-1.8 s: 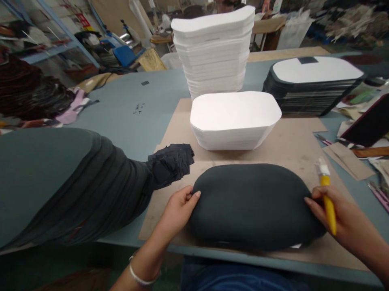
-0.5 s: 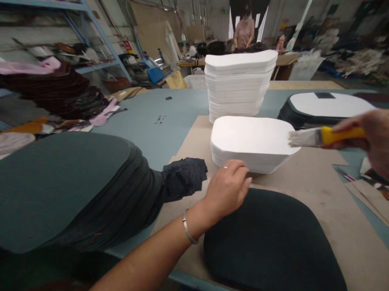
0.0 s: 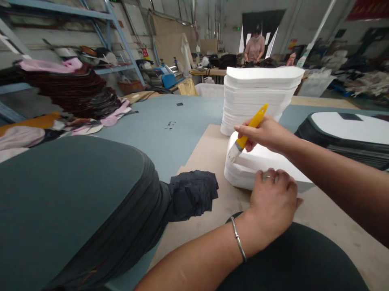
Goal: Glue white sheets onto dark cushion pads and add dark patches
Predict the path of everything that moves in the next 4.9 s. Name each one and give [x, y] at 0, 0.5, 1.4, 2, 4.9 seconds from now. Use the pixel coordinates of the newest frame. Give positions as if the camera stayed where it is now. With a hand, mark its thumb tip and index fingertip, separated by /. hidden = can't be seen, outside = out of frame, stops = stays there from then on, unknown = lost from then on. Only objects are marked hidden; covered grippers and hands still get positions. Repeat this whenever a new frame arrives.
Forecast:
yellow-handled glue brush: [248, 133] [253, 109] [356, 145] [331, 162] outside
white oval sheet: [270, 160] [270, 160] [270, 160] [270, 160] [355, 179]
left hand: [300, 196]/[289, 179] [304, 199]/[294, 177] [300, 195]/[291, 180] [279, 143]/[269, 153] [321, 172]/[296, 183]
right hand: [233, 129]/[239, 138] [243, 114]/[246, 113] [345, 146]/[350, 152] [320, 169]/[311, 168] outside

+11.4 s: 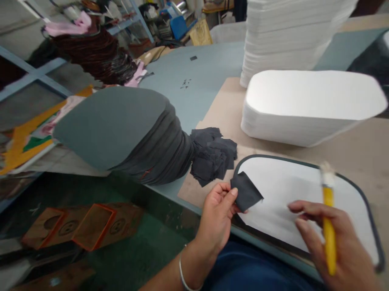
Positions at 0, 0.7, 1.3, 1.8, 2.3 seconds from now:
yellow-handled glue brush: [329, 218] [346, 192] [359, 196] [345, 166] hidden
small dark fabric patch: [246, 192] [302, 191] [314, 203] [298, 206] [298, 202]
left hand: [239, 189]/[234, 193] [287, 184]/[281, 191] [291, 193]/[288, 200] [282, 201]/[286, 207] [292, 198]/[293, 206]
right hand: [301, 224]/[307, 213] [316, 190]/[325, 191] [334, 189]/[333, 187] [322, 154]/[320, 169] unknown

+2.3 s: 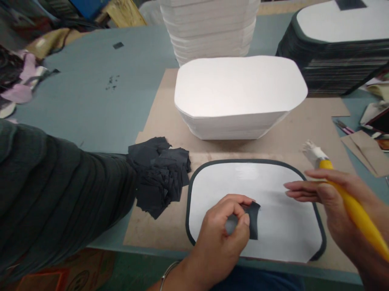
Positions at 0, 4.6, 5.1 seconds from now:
small dark fabric patch: [250, 220] [246, 180] [246, 180]

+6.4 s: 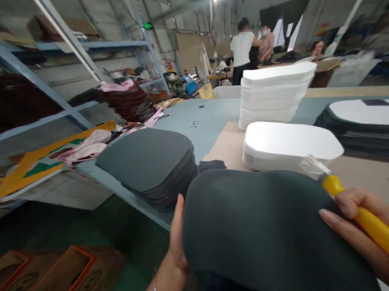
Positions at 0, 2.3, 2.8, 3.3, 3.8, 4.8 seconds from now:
yellow-handled glue brush: [343, 196] hidden hidden [381, 127] [261, 117] [327, 103]
dark oval cushion pad: [274, 230] [298, 233] stops

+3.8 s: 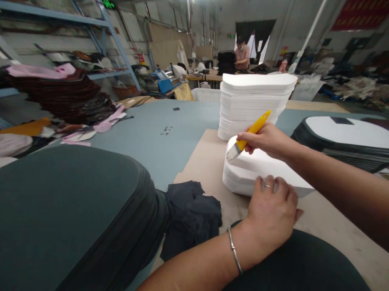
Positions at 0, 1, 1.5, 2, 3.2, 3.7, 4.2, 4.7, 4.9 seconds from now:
yellow-handled glue brush: [249, 136] [314, 122] [367, 156] [265, 157] outside [355, 163] [311, 163] [341, 207] [353, 223]
white oval sheet: [267, 164] [267, 164] [267, 164] [267, 164] [267, 164] [280, 158] [234, 35] outside outside
left hand: [302, 208]/[290, 187] [298, 207]/[292, 186] [296, 198]/[289, 186] [274, 129]/[260, 151] unknown
right hand: [237, 137]/[241, 142] [305, 126]/[304, 128] [353, 156]/[359, 165] [257, 162]/[256, 163] outside [338, 163]/[334, 165] [297, 177]/[298, 174] outside/[385, 183] unknown

